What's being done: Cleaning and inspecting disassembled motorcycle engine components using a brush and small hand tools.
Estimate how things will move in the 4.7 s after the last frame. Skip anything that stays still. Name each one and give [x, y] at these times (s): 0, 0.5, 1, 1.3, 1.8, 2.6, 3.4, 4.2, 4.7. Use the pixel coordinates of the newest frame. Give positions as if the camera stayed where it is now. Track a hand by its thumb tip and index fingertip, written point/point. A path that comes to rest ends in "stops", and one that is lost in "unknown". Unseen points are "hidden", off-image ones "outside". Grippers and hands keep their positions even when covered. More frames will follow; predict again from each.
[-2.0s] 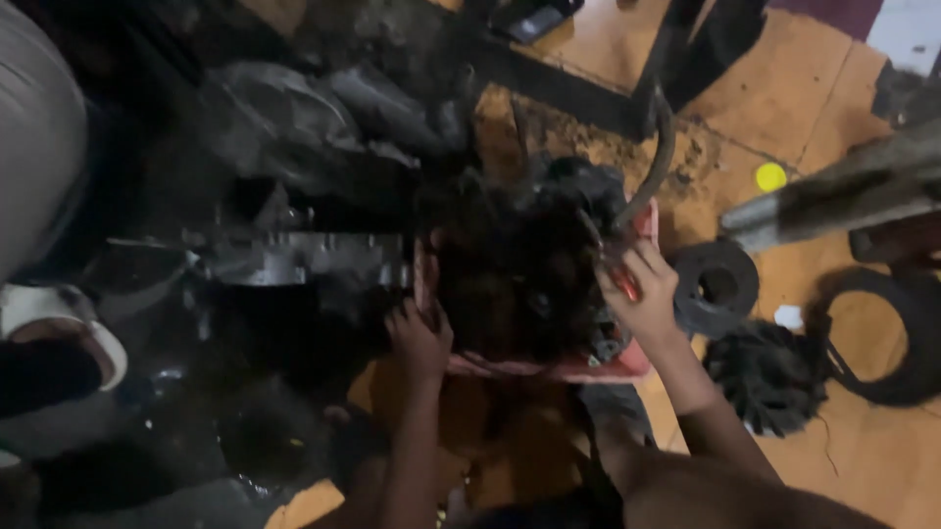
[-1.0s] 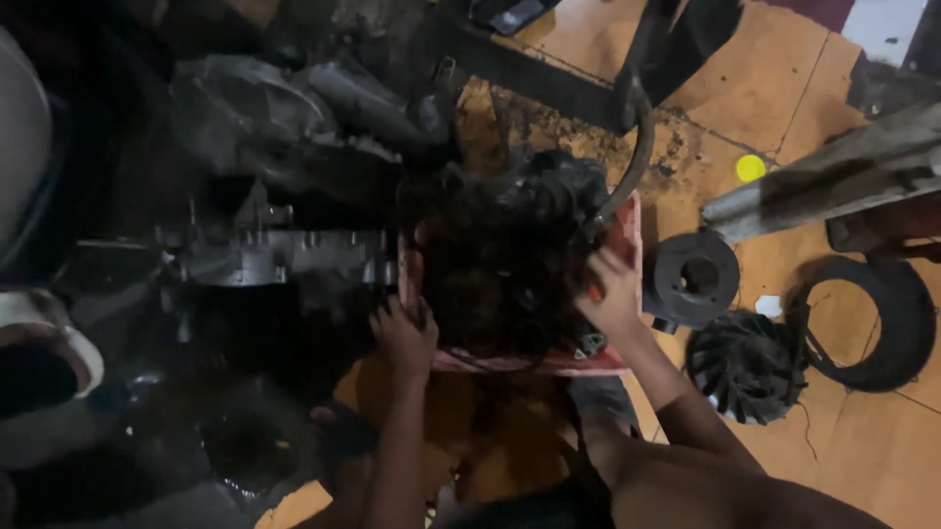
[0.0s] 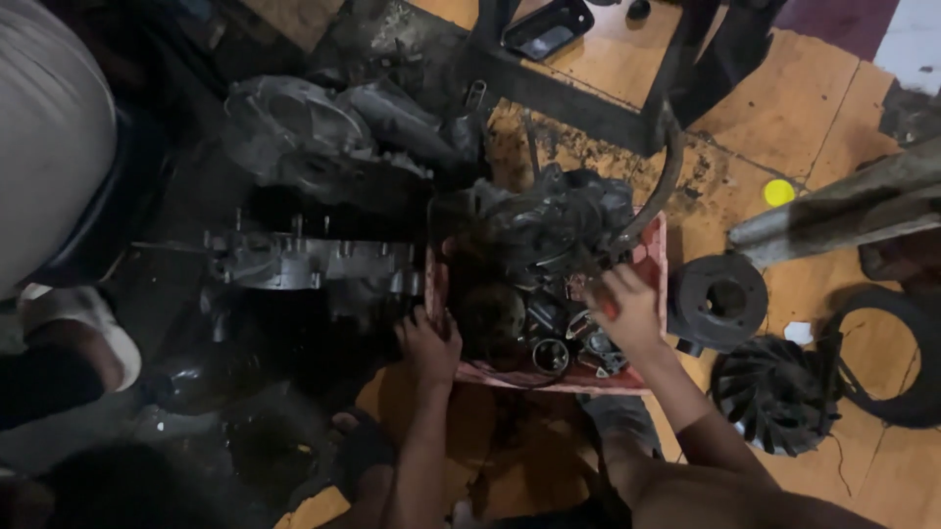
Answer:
paintbrush with orange-tipped handle: [597, 288] [612, 280] [578, 298] [600, 313] [693, 290] [595, 312] [591, 346] stops
silver crankcase half with long studs: [313, 264] [313, 264] [313, 264] [313, 264] [313, 264] [313, 264] [288, 265] [270, 252] [439, 283]
left hand: [447, 315]/[427, 314] [446, 322]/[421, 314] [448, 321]/[421, 313] [451, 322]/[423, 312] [438, 331]/[421, 316] [261, 305]/[248, 226] [38, 204]/[69, 202] [0, 184]/[10, 183] unknown
right hand: [593, 298]/[605, 274] [598, 287]/[610, 283] [580, 307]/[591, 296] [602, 313]/[609, 301] [681, 336]/[668, 317] [593, 343]/[610, 333] [366, 291]/[353, 226] [360, 295]/[349, 262] [533, 332]/[546, 336]

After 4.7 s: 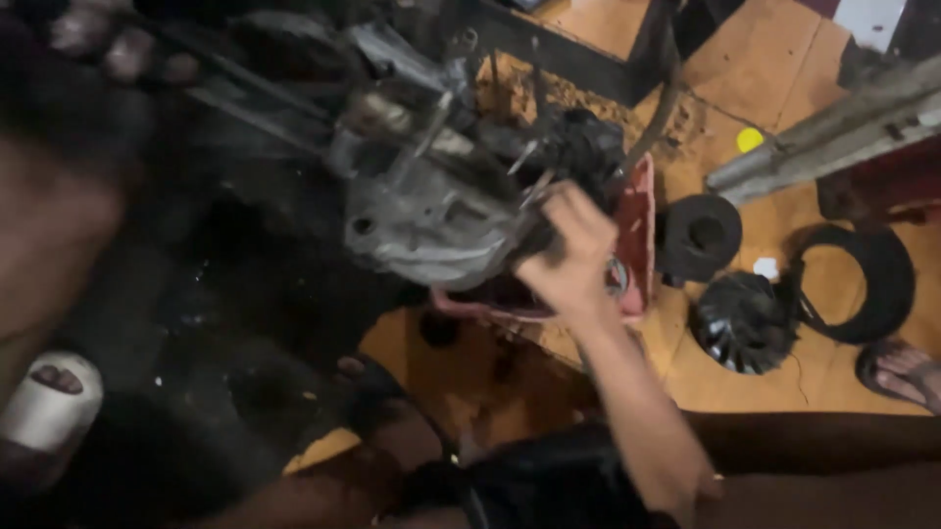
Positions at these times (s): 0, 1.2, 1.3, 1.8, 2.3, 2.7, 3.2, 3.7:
paintbrush with orange-tipped handle: [565, 282] [565, 282] [565, 282] [563, 298] [616, 288] [611, 263] [571, 286] [543, 310]
silver crankcase half with long studs: [426, 198] [514, 245] [509, 247] [520, 239] [508, 234] [503, 230] [515, 242] [518, 238]
right hand: [519, 218]/[531, 222] [598, 260]/[621, 244] [600, 270]/[614, 261] [570, 295]/[578, 288] [674, 298]/[689, 288] [635, 275]/[642, 281] [581, 297]/[585, 288] [573, 329]/[551, 315]

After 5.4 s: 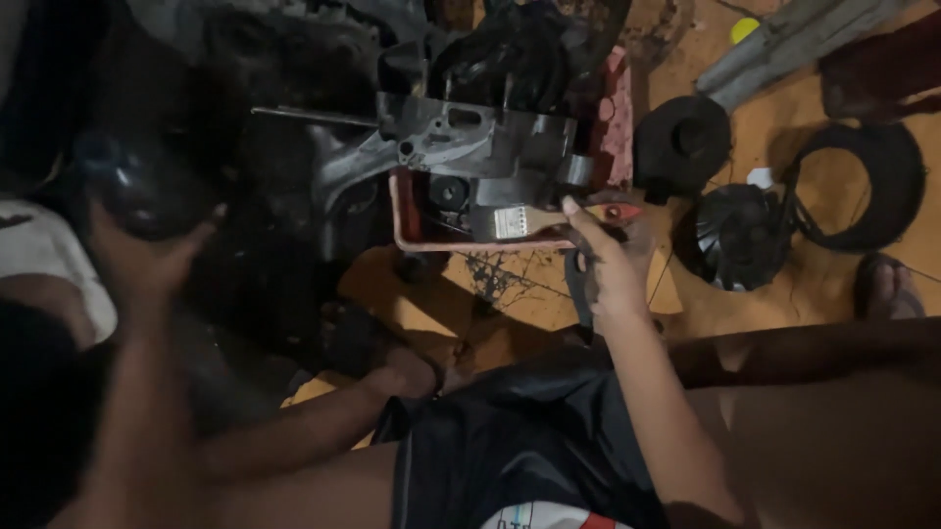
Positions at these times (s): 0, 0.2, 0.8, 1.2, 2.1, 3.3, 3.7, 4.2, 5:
paintbrush with orange-tipped handle: [551, 217] [569, 208] [601, 204] [592, 201] [583, 204] [598, 178] [555, 219] [542, 221] [543, 231]
clear plastic bottle with blue neck: [159, 184] [147, 176] [342, 106] [342, 104] [328, 118] [198, 148] [162, 212] [185, 226] [193, 232]
left hand: [209, 204]/[88, 174] [202, 253]/[119, 114] [323, 262]/[346, 126] [322, 209]/[387, 122] [305, 155]/[400, 113] [244, 198]/[165, 186] [195, 228]/[148, 213] [213, 227]/[133, 213] [218, 235]/[150, 230]
right hand: [569, 204]/[596, 192] [594, 190]/[617, 198] [631, 186]/[658, 193] [622, 186]/[640, 189] [611, 185]/[625, 195] [599, 181]/[623, 184] [569, 230]/[582, 246] [545, 231]/[556, 249] [559, 246]/[580, 259]

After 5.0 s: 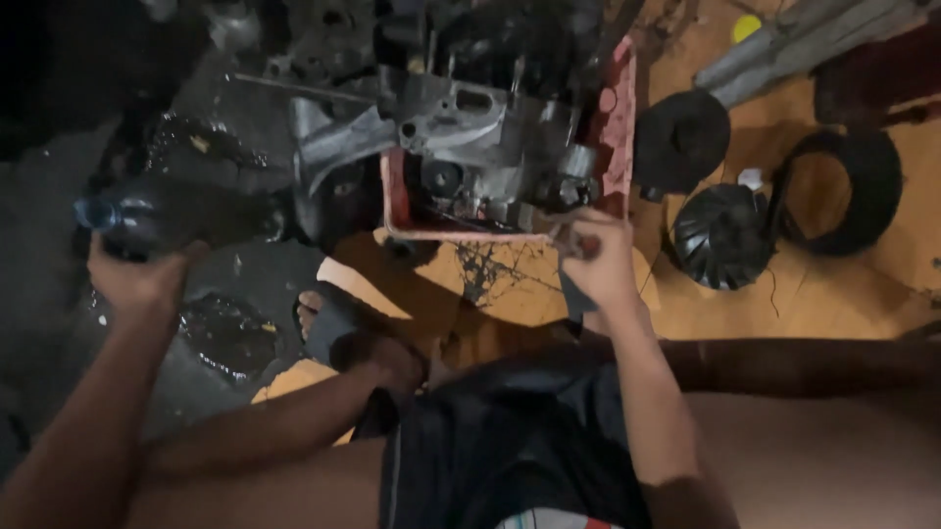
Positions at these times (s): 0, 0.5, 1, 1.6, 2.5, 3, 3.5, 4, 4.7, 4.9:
paintbrush with orange-tipped handle: [547, 225] [571, 215] [549, 220] [651, 188] [622, 202] [602, 165] [627, 139] [625, 148] [599, 166] [612, 162]
silver crankcase half with long studs: [478, 132] [478, 132] [478, 132] [478, 132] [468, 144] [467, 143] [450, 161] [463, 164] [468, 151] [466, 148]
clear plastic bottle with blue neck: [176, 216] [182, 208] [224, 214] stops
left hand: [196, 216]/[118, 209] [155, 202]/[119, 197] [319, 280]/[301, 221] [186, 54]/[219, 47] [199, 61]/[188, 60] [239, 67]/[236, 61] [197, 112]/[205, 100] [207, 92]/[211, 107] [236, 82]/[243, 83] [233, 91]/[237, 85]
right hand: [562, 241]/[585, 255] [577, 228]/[581, 243] [548, 256]/[550, 221] [641, 191]/[644, 188] [607, 185]/[616, 198] [602, 169]/[610, 171] [631, 123]/[650, 138] [620, 138]/[633, 152] [592, 157]/[610, 175] [603, 166]/[624, 181]

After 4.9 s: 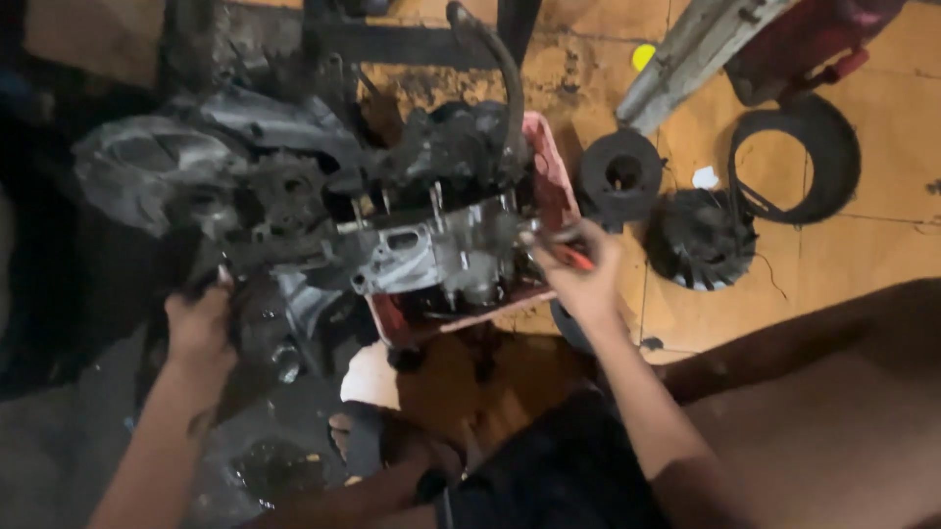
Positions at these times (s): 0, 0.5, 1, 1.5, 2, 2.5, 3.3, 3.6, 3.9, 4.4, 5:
paintbrush with orange-tipped handle: [544, 242] [527, 253] [536, 250] [529, 283] [528, 272] [477, 324] [453, 305] [475, 292] [452, 316] [548, 258] [458, 266]
silver crankcase half with long studs: [432, 254] [434, 257] [430, 247] [436, 250] [432, 247] [435, 239] [449, 223] [446, 231] [453, 230] [451, 230] [442, 230]
left hand: [228, 286]/[231, 278] [240, 272]/[238, 284] [237, 263]/[233, 274] [242, 261]/[236, 268] [244, 256]/[233, 266] [240, 241]/[237, 251] [247, 251]/[248, 262] [251, 249]/[254, 260] [250, 251]/[260, 264] [254, 247]/[256, 257] [260, 245]/[252, 251]
right hand: [539, 248]/[560, 256] [520, 249]/[539, 246] [533, 252]/[558, 253] [512, 278]/[535, 264] [522, 271]/[538, 268] [477, 337]/[494, 341] [442, 300]/[442, 297] [451, 284]/[466, 285] [448, 301]/[467, 310] [535, 250]/[563, 253] [442, 251]/[474, 254]

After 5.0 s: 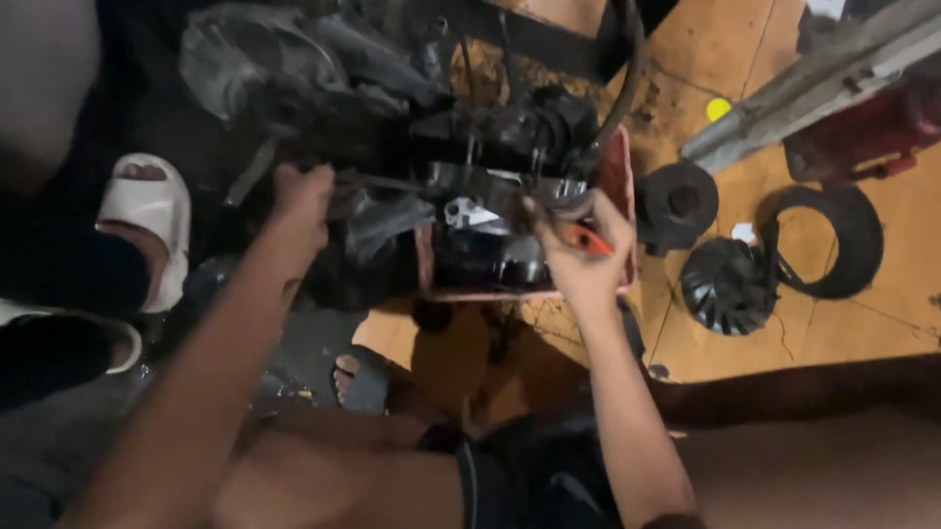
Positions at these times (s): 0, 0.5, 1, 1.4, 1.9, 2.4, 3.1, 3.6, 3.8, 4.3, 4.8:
paintbrush with orange-tipped handle: [556, 223] [588, 228] [576, 229] [562, 254] [540, 259] [511, 240] [508, 237] [511, 176] [505, 166] [521, 161] [510, 173]
left hand: [335, 167]/[319, 172] [331, 165]/[337, 178] [333, 163]/[337, 177] [331, 163]/[319, 172] [337, 172]/[337, 188] [322, 161]/[325, 172] [326, 155]/[325, 169] [328, 164]/[328, 175] [334, 161]/[324, 176] [326, 169]/[329, 171] [331, 167]/[321, 173]
right hand: [544, 207]/[576, 215] [566, 219]/[586, 225] [575, 215]/[596, 226] [544, 251]/[572, 270] [523, 247]/[542, 255] [498, 249]/[514, 249] [489, 263]/[515, 246] [498, 166]/[534, 159] [497, 177]/[517, 164] [510, 179]/[527, 175] [492, 169]/[510, 169]

